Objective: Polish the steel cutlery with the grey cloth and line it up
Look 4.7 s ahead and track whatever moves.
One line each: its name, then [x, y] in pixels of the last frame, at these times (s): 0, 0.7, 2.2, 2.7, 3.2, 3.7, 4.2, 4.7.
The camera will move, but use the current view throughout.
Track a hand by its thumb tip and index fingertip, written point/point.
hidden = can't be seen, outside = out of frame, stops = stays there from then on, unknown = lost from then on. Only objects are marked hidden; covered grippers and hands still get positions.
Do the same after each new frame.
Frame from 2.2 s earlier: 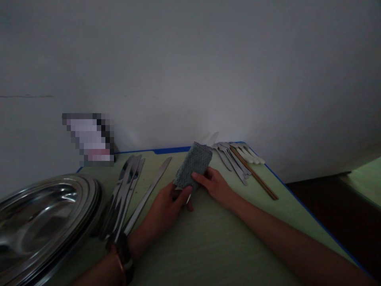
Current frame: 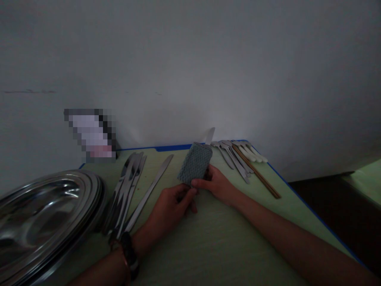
grey cloth: [195, 164] [196, 163] [203, 160] [207, 158] [213, 155] [219, 154] [207, 158] [200, 168]
steel table knife: [200, 164] [199, 163] [200, 192] [202, 203] [200, 217] [187, 192] [186, 190] [193, 201]
left hand: [196, 190]/[197, 203] [197, 189]/[194, 205] [199, 211]/[192, 220] [204, 216]/[199, 222] [197, 228]/[192, 234] [191, 193]/[188, 206] [192, 192]/[187, 205] [200, 199]/[197, 207]
right hand: [193, 183]/[193, 169] [193, 181]/[192, 170] [207, 160]/[200, 161] [208, 158]/[205, 160] [214, 153]/[212, 156] [223, 157]/[219, 150] [216, 163]/[215, 154] [205, 167]/[202, 159]

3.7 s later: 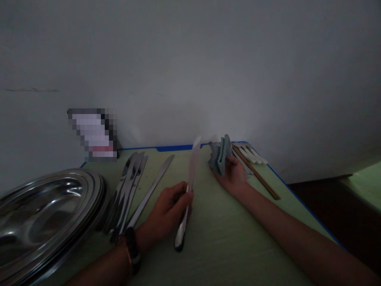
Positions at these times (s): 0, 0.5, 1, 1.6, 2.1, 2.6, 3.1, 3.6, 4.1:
grey cloth: [220, 155] [208, 159] [202, 168] [204, 170] [203, 169] [206, 167] [206, 165] [203, 168] [214, 160]
steel table knife: [189, 191] [188, 190] [195, 201] [197, 197] [193, 194] [193, 195] [192, 195] [195, 195] [197, 190]
left hand: [193, 193]/[190, 205] [194, 191]/[189, 205] [202, 199]/[198, 207] [202, 196]/[201, 203] [199, 193]/[196, 209] [199, 193]/[196, 211] [198, 193]/[194, 213] [200, 195]/[197, 211] [200, 195]/[203, 206]
right hand: [224, 157]/[220, 151] [217, 164]/[216, 155] [206, 168]/[204, 159] [205, 169]/[202, 163] [208, 167]/[202, 164] [212, 157]/[205, 161] [211, 156]/[204, 159] [208, 160]/[203, 162] [216, 153]/[213, 153]

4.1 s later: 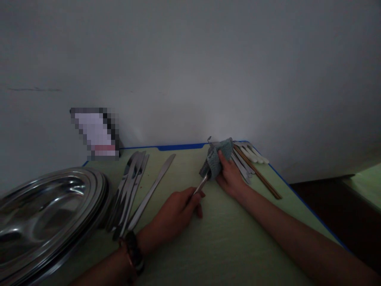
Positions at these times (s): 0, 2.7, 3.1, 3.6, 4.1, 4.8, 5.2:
grey cloth: [215, 159] hidden [218, 159] [211, 167] [208, 198] [209, 217] [187, 231]
steel table knife: [198, 189] [204, 182] [205, 183] [210, 160] [178, 182] [89, 141] [170, 171]
left hand: [201, 194]/[204, 205] [200, 190]/[199, 207] [203, 198]/[209, 202] [200, 192]/[189, 205] [184, 175]/[187, 190] [134, 142]/[152, 164] [177, 159]/[185, 173]

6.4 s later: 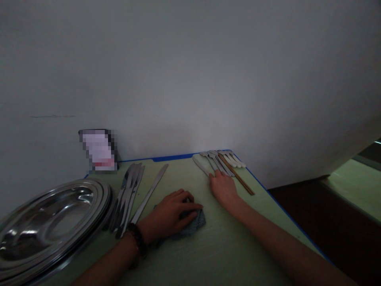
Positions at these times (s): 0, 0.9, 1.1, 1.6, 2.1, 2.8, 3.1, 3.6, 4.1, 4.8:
grey cloth: [188, 222] [182, 218] [178, 220] [183, 186] [185, 183] [183, 176] [179, 176] [178, 181] [178, 182] [195, 173]
steel table knife: [151, 192] [151, 192] [151, 192] [155, 183] [159, 188] [152, 194] [158, 187] [162, 192] [167, 196] [182, 206]
left hand: [197, 214]/[204, 209] [186, 193]/[183, 194] [172, 184]/[170, 184] [150, 194]/[155, 195] [158, 199]/[157, 203] [152, 189]/[162, 190] [156, 191]/[166, 189] [164, 196]/[159, 197] [171, 204]/[166, 206] [177, 228]/[180, 230]
right hand: [215, 178]/[211, 177] [201, 183]/[199, 178] [185, 207]/[182, 189] [190, 189]/[189, 180] [193, 182]/[189, 183] [198, 171]/[185, 169] [193, 170]/[182, 168] [194, 170]/[185, 174] [179, 185]/[174, 183] [199, 165]/[197, 165]

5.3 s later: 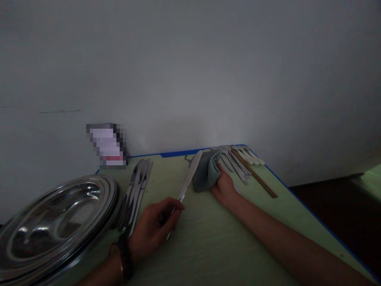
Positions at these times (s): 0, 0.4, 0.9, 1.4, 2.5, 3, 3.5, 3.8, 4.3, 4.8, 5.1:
grey cloth: [207, 170] [202, 176] [206, 178] [194, 179] [215, 171] [211, 168] [197, 175] [194, 175] [190, 178] [199, 175] [206, 170]
steel table knife: [183, 195] [183, 195] [190, 200] [187, 207] [200, 202] [201, 190] [193, 189] [193, 183] [192, 179] [190, 197] [194, 194]
left hand: [181, 212]/[184, 214] [182, 212]/[185, 213] [185, 220]/[189, 221] [187, 223]/[192, 226] [189, 232]/[195, 221] [189, 217]/[188, 226] [185, 211]/[184, 219] [184, 209]/[184, 218] [184, 208]/[182, 219] [183, 222]/[171, 233] [184, 225]/[182, 232]
right hand: [210, 166]/[210, 163] [210, 168]/[207, 169] [212, 165]/[206, 168] [199, 174]/[197, 170] [219, 162]/[218, 164] [212, 163]/[210, 165] [195, 176]/[194, 175] [187, 190]/[193, 175] [181, 200]/[189, 180] [194, 178]/[193, 174] [199, 173]/[199, 169]

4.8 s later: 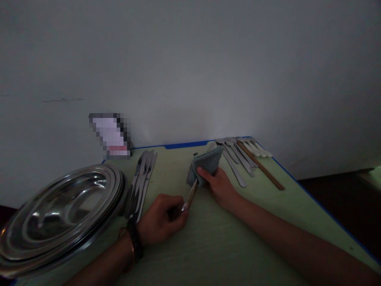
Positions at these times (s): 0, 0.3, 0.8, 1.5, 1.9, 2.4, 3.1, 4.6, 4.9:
grey cloth: [204, 165] [211, 160] [206, 159] [206, 166] [202, 173] [203, 177] [217, 164] [199, 182] [204, 174]
steel table knife: [195, 187] [199, 184] [191, 181] [193, 185] [195, 189] [196, 190] [201, 194] [194, 190] [193, 191]
left hand: [188, 211]/[177, 221] [189, 214]/[187, 220] [189, 194]/[185, 206] [190, 198]/[186, 209] [193, 209]/[195, 204] [194, 207]/[197, 198] [192, 212]/[197, 205] [188, 204]/[191, 193] [187, 202]/[190, 192]
right hand: [199, 168]/[197, 165] [204, 163]/[203, 160] [217, 152]/[207, 154] [214, 155]/[210, 156] [203, 165]/[203, 160] [209, 158]/[203, 161] [229, 150]/[222, 155] [202, 167]/[200, 173] [213, 158]/[206, 163]

